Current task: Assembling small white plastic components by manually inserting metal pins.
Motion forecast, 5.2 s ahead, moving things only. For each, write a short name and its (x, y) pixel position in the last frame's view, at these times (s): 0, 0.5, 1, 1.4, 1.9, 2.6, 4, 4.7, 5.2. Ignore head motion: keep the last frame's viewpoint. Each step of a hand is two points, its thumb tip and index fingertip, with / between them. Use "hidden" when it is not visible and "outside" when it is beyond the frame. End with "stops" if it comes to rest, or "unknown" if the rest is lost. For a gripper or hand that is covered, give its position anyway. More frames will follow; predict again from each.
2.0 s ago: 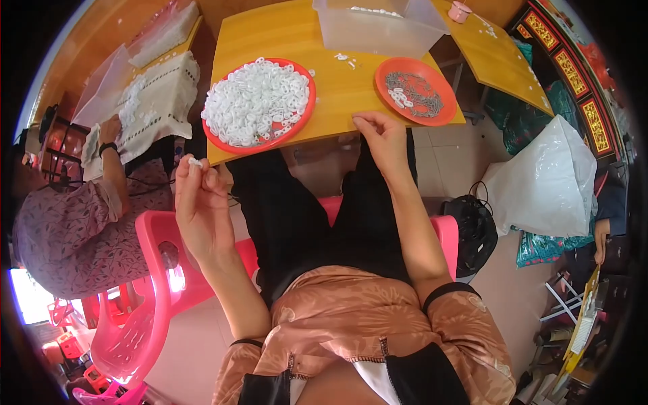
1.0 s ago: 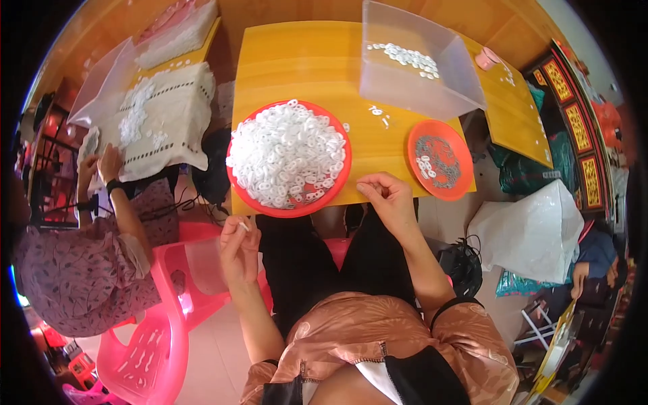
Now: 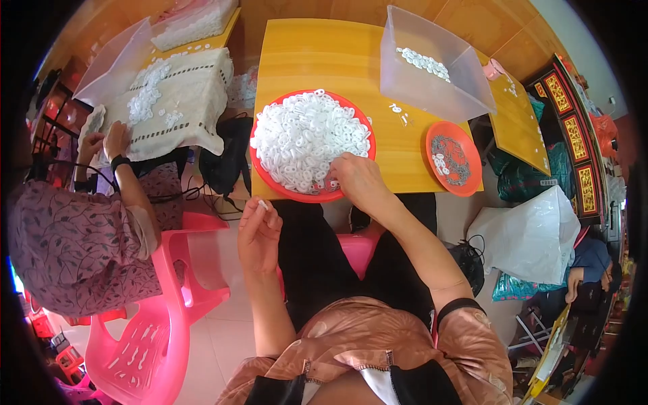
small white plastic piece: (264, 205) (272, 198) (273, 197) (341, 232) (356, 242) (356, 240) (359, 232) (356, 228) (349, 223)
left hand: (259, 208)/(260, 200) (269, 202)/(268, 192) (271, 200)/(271, 190) (337, 237)/(336, 223) (352, 247)/(352, 231) (354, 244)/(352, 230) (358, 236)/(354, 224) (356, 233)/(353, 223) (347, 227)/(343, 216)
right hand: (337, 172)/(339, 173) (333, 159)/(334, 158) (329, 165)/(335, 158) (375, 244)/(374, 237) (380, 251)/(387, 232) (380, 250)/(390, 239) (382, 239)/(379, 228) (376, 236)/(373, 230) (377, 126)/(369, 115)

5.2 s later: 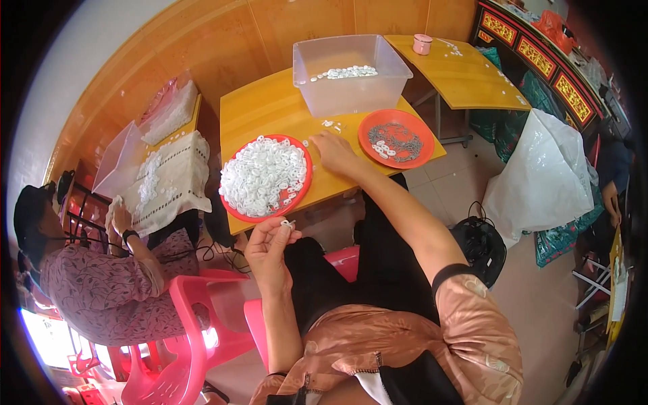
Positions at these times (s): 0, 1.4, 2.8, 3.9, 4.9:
small white plastic piece: (287, 224) (293, 218) (309, 227) (316, 231) (314, 244)
small white plastic piece: (306, 143) (338, 190) (320, 223) (321, 235) (316, 250)
left hand: (285, 227)/(281, 220) (290, 220)/(287, 213) (308, 230)/(303, 222) (317, 235)/(309, 222) (319, 251)/(323, 230)
right hand: (317, 145)/(309, 139) (340, 189)/(338, 191) (334, 215)/(332, 235) (331, 232)/(321, 231) (328, 244)/(318, 251)

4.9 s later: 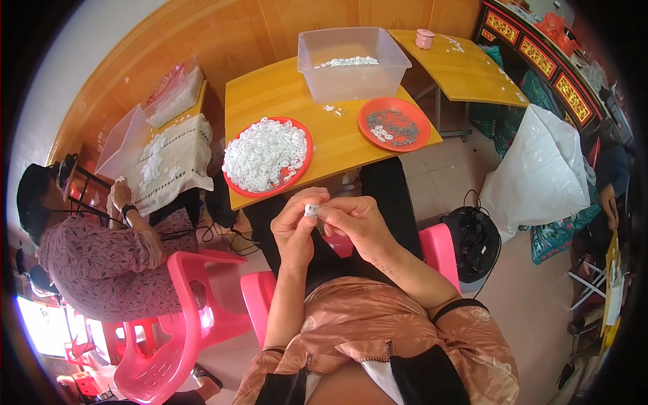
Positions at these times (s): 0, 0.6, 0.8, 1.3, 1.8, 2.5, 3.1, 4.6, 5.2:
small white plastic piece: (311, 211) (313, 210) (313, 207) (315, 211) (322, 216) (316, 207) (318, 224) hidden hidden
small white plastic piece: (312, 209) (314, 208) (315, 205) (316, 210) (322, 215) (316, 206) (318, 224) hidden hidden
left hand: (315, 217)/(320, 199) (317, 217)/(320, 194) (309, 212)/(319, 193) (302, 216)/(323, 195) (310, 220)/(330, 206) (307, 207)/(324, 194) (271, 194)/(277, 178) (254, 191)/(251, 188) (280, 194)/(277, 189)
right hand: (324, 210)/(315, 218) (326, 203)/(317, 214) (319, 217)/(319, 211) (319, 222)/(318, 204) (323, 224)/(325, 209) (324, 214)/(322, 204) (324, 218)/(327, 224) (292, 153)/(288, 132) (316, 146)/(314, 132)

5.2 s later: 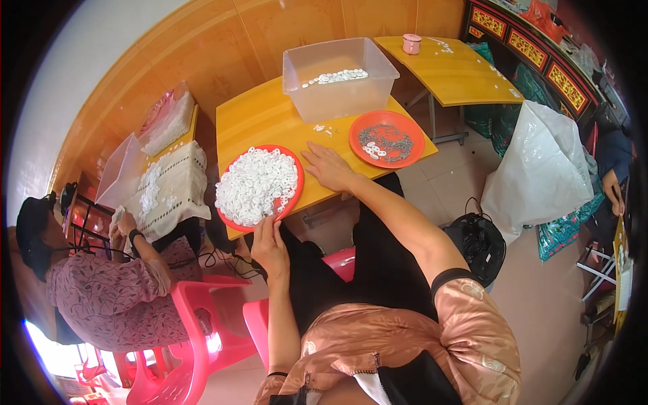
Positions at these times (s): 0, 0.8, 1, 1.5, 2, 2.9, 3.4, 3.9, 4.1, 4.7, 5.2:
small white plastic piece: hidden hidden hidden hidden hidden (275, 232) (274, 214) (273, 211) (272, 213) (274, 213) (283, 214)
left hand: (276, 222)/(272, 217) (303, 223)/(298, 213) (319, 225)/(313, 212) (304, 231)/(300, 220) (285, 233)/(283, 228) (274, 234)/(275, 229) (269, 218)/(269, 211) (271, 213)/(268, 207) (271, 214)/(268, 208) (273, 215)/(268, 209) (282, 218)/(278, 211)
right hand: (309, 169)/(306, 154) (340, 194)/(337, 181) (334, 197)/(336, 191) (310, 218)/(308, 226) (300, 201)/(301, 198) (292, 202)/(294, 197) (295, 200)/(291, 195) (282, 200)/(277, 190) (283, 201)/(277, 191) (285, 204)/(284, 193) (290, 206)/(297, 197)

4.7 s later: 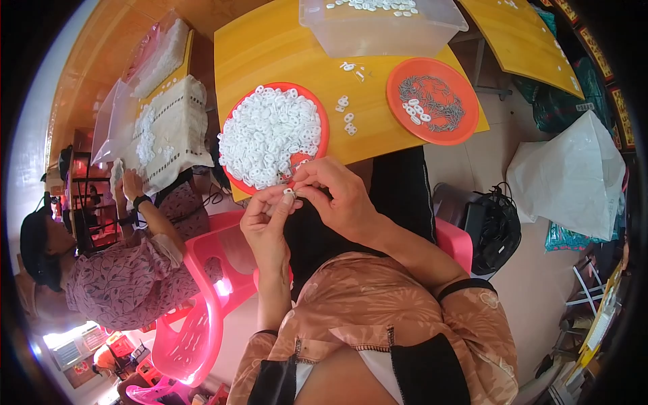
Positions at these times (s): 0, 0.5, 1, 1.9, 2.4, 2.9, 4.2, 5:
small white plastic piece: (289, 192) (299, 189) (298, 193) (242, 183) (253, 185) (267, 183) (281, 189) (287, 191)
left hand: (288, 196)/(282, 187) (298, 194)/(294, 185) (298, 198)/(294, 191) (240, 188)/(234, 182) (250, 189)/(246, 184) (264, 188)/(261, 181) (281, 191)/(276, 185) (284, 193)/(284, 181)
right hand: (303, 187)/(302, 176) (309, 186)/(318, 176) (309, 194)/(311, 190) (280, 150)/(277, 143) (280, 140)/(284, 138) (283, 182)/(277, 178) (294, 180)/(285, 174) (298, 187)/(305, 169)

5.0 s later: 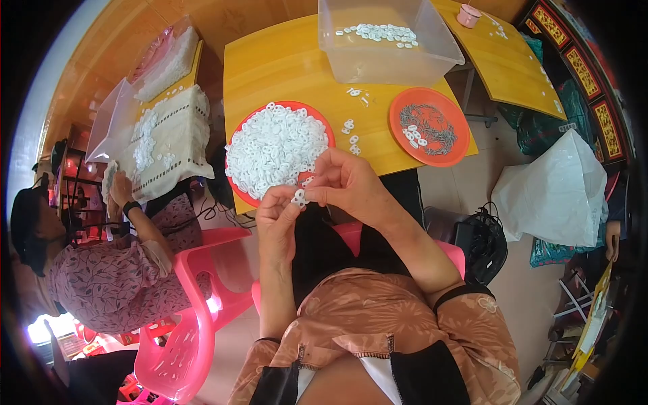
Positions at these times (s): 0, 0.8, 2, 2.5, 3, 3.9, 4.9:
left hand: (295, 203)/(295, 192) (298, 199)/(303, 179) (294, 205)/(309, 186) (306, 200)/(305, 179) (300, 200)/(306, 185) (315, 213)/(323, 207) (326, 215)/(333, 209)
right hand: (312, 196)/(318, 180) (306, 189)/(307, 200) (303, 215)/(310, 197) (317, 194)/(319, 216) (311, 196)/(319, 220) (361, 149)/(366, 146) (346, 149)/(351, 146)

